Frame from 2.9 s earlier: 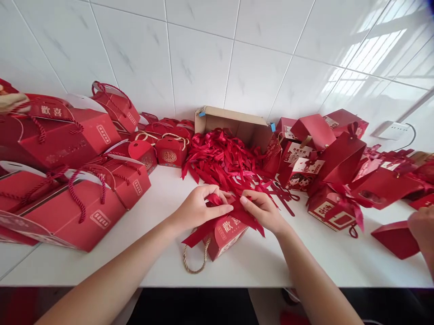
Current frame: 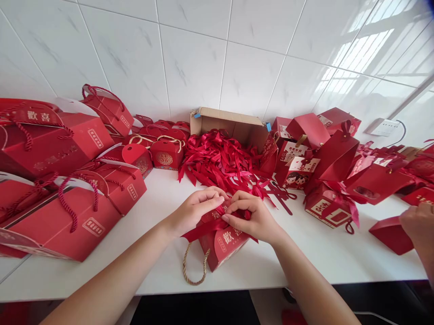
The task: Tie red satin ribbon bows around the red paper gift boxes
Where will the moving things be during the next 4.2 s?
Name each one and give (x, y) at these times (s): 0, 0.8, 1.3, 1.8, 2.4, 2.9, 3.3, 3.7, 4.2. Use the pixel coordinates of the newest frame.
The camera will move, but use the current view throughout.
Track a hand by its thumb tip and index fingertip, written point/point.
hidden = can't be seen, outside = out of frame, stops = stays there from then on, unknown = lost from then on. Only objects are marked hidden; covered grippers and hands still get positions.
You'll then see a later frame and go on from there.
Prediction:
red gift box with gold rope handle and bow: (222, 240) (231, 238) (230, 245) (221, 247) (360, 195) (353, 179) (341, 179) (336, 200) (340, 202)
left hand: (225, 197)/(221, 216) (223, 197)/(222, 211) (216, 196)/(226, 204) (198, 176)/(207, 185) (196, 183)/(201, 185) (197, 185)/(199, 187) (199, 186)/(201, 187) (198, 182)/(200, 187) (201, 182)/(202, 189)
right hand: (224, 218)/(224, 220) (229, 216)/(230, 214) (260, 191)/(242, 193) (229, 224)/(224, 220) (363, 160)/(362, 163) (365, 155)/(365, 158) (351, 153)/(349, 156) (340, 177)/(341, 180) (289, 178)/(287, 179)

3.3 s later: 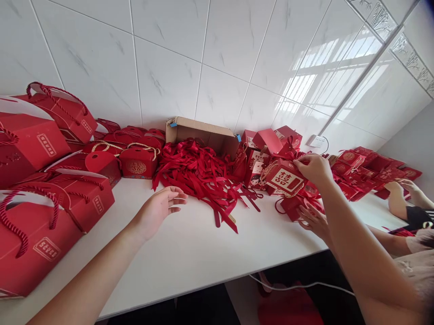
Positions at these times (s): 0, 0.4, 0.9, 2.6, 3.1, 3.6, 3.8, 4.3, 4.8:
red gift box with gold rope handle and bow: (285, 178) (286, 194) (289, 201) stops
red satin ribbon: hidden hidden hidden hidden hidden (298, 147) (265, 188) (243, 210) (234, 203)
right hand: (295, 161)/(294, 163) (290, 179)/(292, 181) (256, 182)/(255, 183) unknown

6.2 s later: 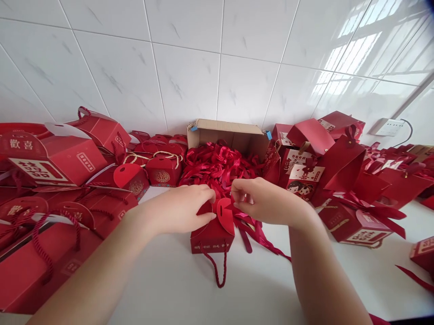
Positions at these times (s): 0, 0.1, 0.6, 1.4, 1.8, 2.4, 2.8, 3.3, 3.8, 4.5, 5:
red satin ribbon: (263, 240) (258, 237) (254, 233) (251, 229) (241, 193) (234, 212) (230, 224) (230, 229) (233, 229) (232, 229) (213, 204)
left hand: (213, 213)/(206, 214) (215, 216)/(207, 216) (217, 208)/(218, 210) (216, 189)/(217, 188) (211, 215)/(194, 210) (207, 209)/(197, 212) (199, 199)/(201, 197) (198, 200)/(202, 197) (196, 203)/(199, 199) (199, 204)/(199, 202) (197, 183)/(178, 187)
right hand: (244, 205)/(244, 206) (242, 207)/(238, 207) (237, 206)/(231, 206) (227, 195)/(220, 196) (245, 163)/(247, 168) unknown

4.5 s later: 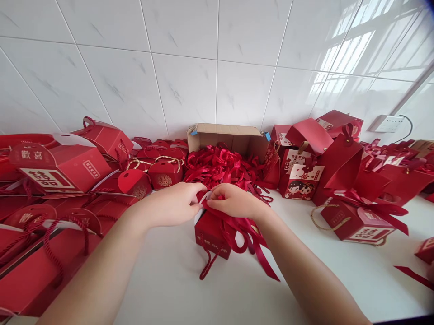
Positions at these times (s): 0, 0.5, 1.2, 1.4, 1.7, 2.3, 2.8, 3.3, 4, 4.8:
red satin ribbon: (234, 230) (214, 205) (215, 212) (216, 212) (214, 209) (215, 209) (215, 212) (215, 211) (216, 208) (215, 212)
left hand: (200, 207)/(201, 204) (198, 186)/(180, 190) (201, 211)/(202, 207) (196, 215)/(194, 215) (190, 214)/(188, 212) (201, 209)/(196, 212) (201, 213)/(193, 215) (208, 208)/(197, 211) (206, 208)/(194, 209) (204, 211)/(193, 212)
right hand: (210, 202)/(218, 210) (216, 195)/(217, 198) (237, 220)/(239, 209) (240, 211)/(239, 208) (249, 211)/(245, 209) (233, 217)/(255, 216) (238, 218)/(243, 215) (225, 212)/(238, 215) (228, 206)/(241, 210) (224, 220)/(244, 211)

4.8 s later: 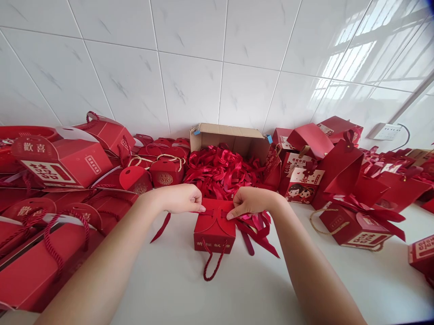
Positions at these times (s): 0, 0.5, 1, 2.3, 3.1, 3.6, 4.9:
red gift box with red rope handle: (214, 228) (214, 229) (217, 230) (215, 240) (211, 246) stops
left hand: (206, 211)/(194, 212) (205, 208)/(190, 210) (203, 205)/(188, 211) (174, 162)/(184, 169) (178, 154)/(186, 145) (187, 153)/(185, 138) (181, 143)/(166, 143)
right hand: (226, 220)/(246, 212) (229, 214)/(250, 212) (238, 208)/(262, 201) (285, 148)/(260, 171) (273, 161)/(259, 151) (274, 170)/(258, 153) (276, 174)/(260, 154)

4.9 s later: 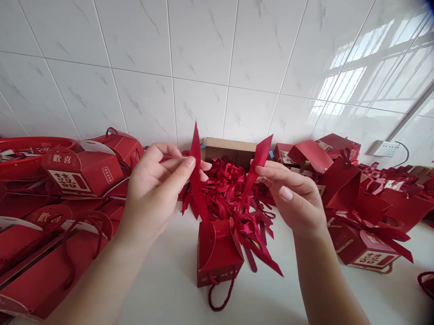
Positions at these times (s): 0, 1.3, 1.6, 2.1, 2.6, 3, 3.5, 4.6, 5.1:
red satin ribbon: (220, 227) (221, 230) (221, 229) (222, 230) (222, 229) (227, 195) (230, 191) (222, 204) (221, 202)
left hand: (196, 160)/(185, 160) (205, 170)/(207, 148) (210, 173)/(215, 153) (205, 171)/(209, 150) (206, 171)/(210, 151) (223, 188)/(217, 169) (231, 188)/(223, 177) (218, 191)/(218, 179) (224, 187)/(223, 178)
right hand: (277, 190)/(262, 171) (284, 189)/(269, 164) (293, 185)/(280, 162) (296, 183)/(284, 160) (292, 183)/(283, 161) (252, 184)/(248, 176) (237, 191)/(239, 172) (242, 197)/(224, 204) (239, 195)/(221, 205)

